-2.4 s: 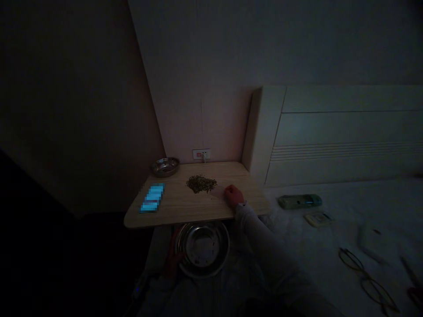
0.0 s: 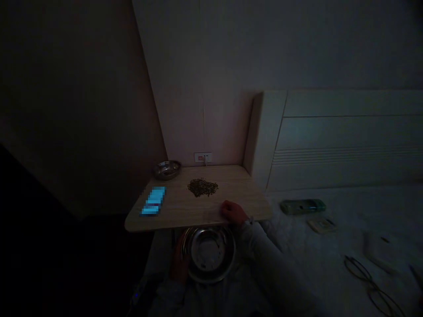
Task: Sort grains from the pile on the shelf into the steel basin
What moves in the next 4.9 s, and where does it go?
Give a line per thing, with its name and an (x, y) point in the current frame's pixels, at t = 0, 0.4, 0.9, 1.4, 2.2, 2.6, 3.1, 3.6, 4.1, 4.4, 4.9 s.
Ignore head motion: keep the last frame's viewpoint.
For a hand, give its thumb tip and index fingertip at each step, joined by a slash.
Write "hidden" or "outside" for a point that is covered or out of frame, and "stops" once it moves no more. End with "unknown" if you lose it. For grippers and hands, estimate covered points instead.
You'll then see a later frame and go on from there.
clear plastic scraper: (214, 214) (218, 202) (220, 192) (223, 190) (218, 193) (216, 194) (216, 195) (215, 199) stops
right hand: (223, 211)/(222, 212) (225, 200)/(224, 202) (226, 192)/(225, 191) (228, 191)/(226, 190) (225, 195)/(223, 191) (226, 196)/(223, 192) (225, 197)/(223, 194) (224, 199)/(222, 197) stops

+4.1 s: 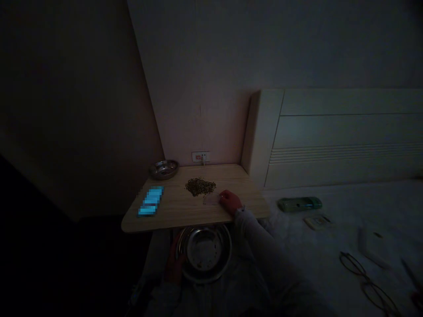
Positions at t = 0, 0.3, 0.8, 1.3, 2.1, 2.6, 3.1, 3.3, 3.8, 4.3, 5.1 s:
clear plastic scraper: (211, 199) (212, 199) (212, 201) (211, 204) (210, 211) (215, 216) (212, 198) (210, 199) (206, 206) (205, 214) (206, 215)
right hand: (222, 199)/(220, 197) (222, 198)/(221, 197) (221, 198)/(221, 198) (221, 203)/(220, 202) (220, 209)/(218, 207) (221, 208)/(220, 209) (222, 198)/(220, 196) (218, 198)/(217, 197) (216, 204)/(213, 201) (215, 211)/(212, 209) (215, 212)/(212, 210)

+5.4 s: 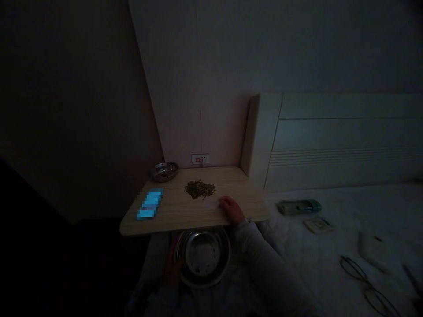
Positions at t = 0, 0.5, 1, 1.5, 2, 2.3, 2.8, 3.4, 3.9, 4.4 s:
clear plastic scraper: (211, 203) (214, 191) (211, 196) (209, 198) (208, 198) stops
right hand: (221, 204)/(218, 203) (221, 192)/(219, 190) (219, 194)/(217, 192) (218, 196)/(216, 193) (218, 197)/(215, 194) stops

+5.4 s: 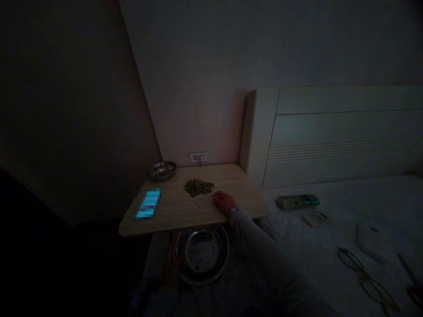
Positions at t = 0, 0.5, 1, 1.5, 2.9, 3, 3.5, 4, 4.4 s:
clear plastic scraper: (206, 201) (205, 205) (204, 212) (204, 216) (209, 210) stops
right hand: (215, 199)/(213, 198) (215, 202)/(213, 201) (214, 210)/(211, 208) (215, 213)/(211, 212) (218, 207)/(216, 207) stops

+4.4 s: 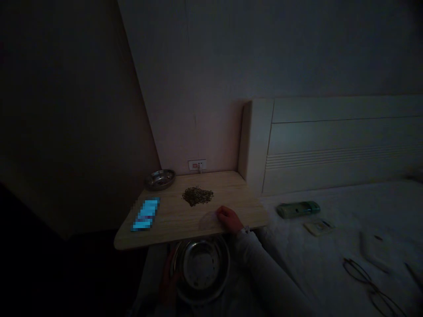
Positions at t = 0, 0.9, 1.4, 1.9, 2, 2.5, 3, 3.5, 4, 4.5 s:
clear plastic scraper: (209, 219) (208, 219) (212, 214) (220, 200) (219, 197) (218, 199) (217, 201) stops
right hand: (219, 216)/(217, 217) (218, 216)/(216, 217) (220, 209)/(219, 208) (228, 198)/(227, 196) (227, 199)/(226, 197) (225, 199)/(224, 197) (224, 201)/(223, 200) (223, 203)/(223, 203) stops

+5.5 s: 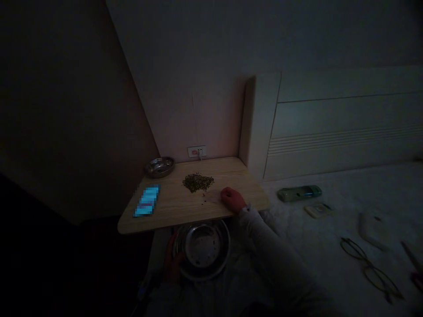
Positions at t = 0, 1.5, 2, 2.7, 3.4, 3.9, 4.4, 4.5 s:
clear plastic scraper: (213, 196) (198, 211) (210, 197) (203, 212) (213, 191) stops
right hand: (223, 197)/(221, 196) (207, 208)/(204, 207) (219, 192)/(217, 193) (213, 209)/(212, 209) (221, 188)/(220, 189) stops

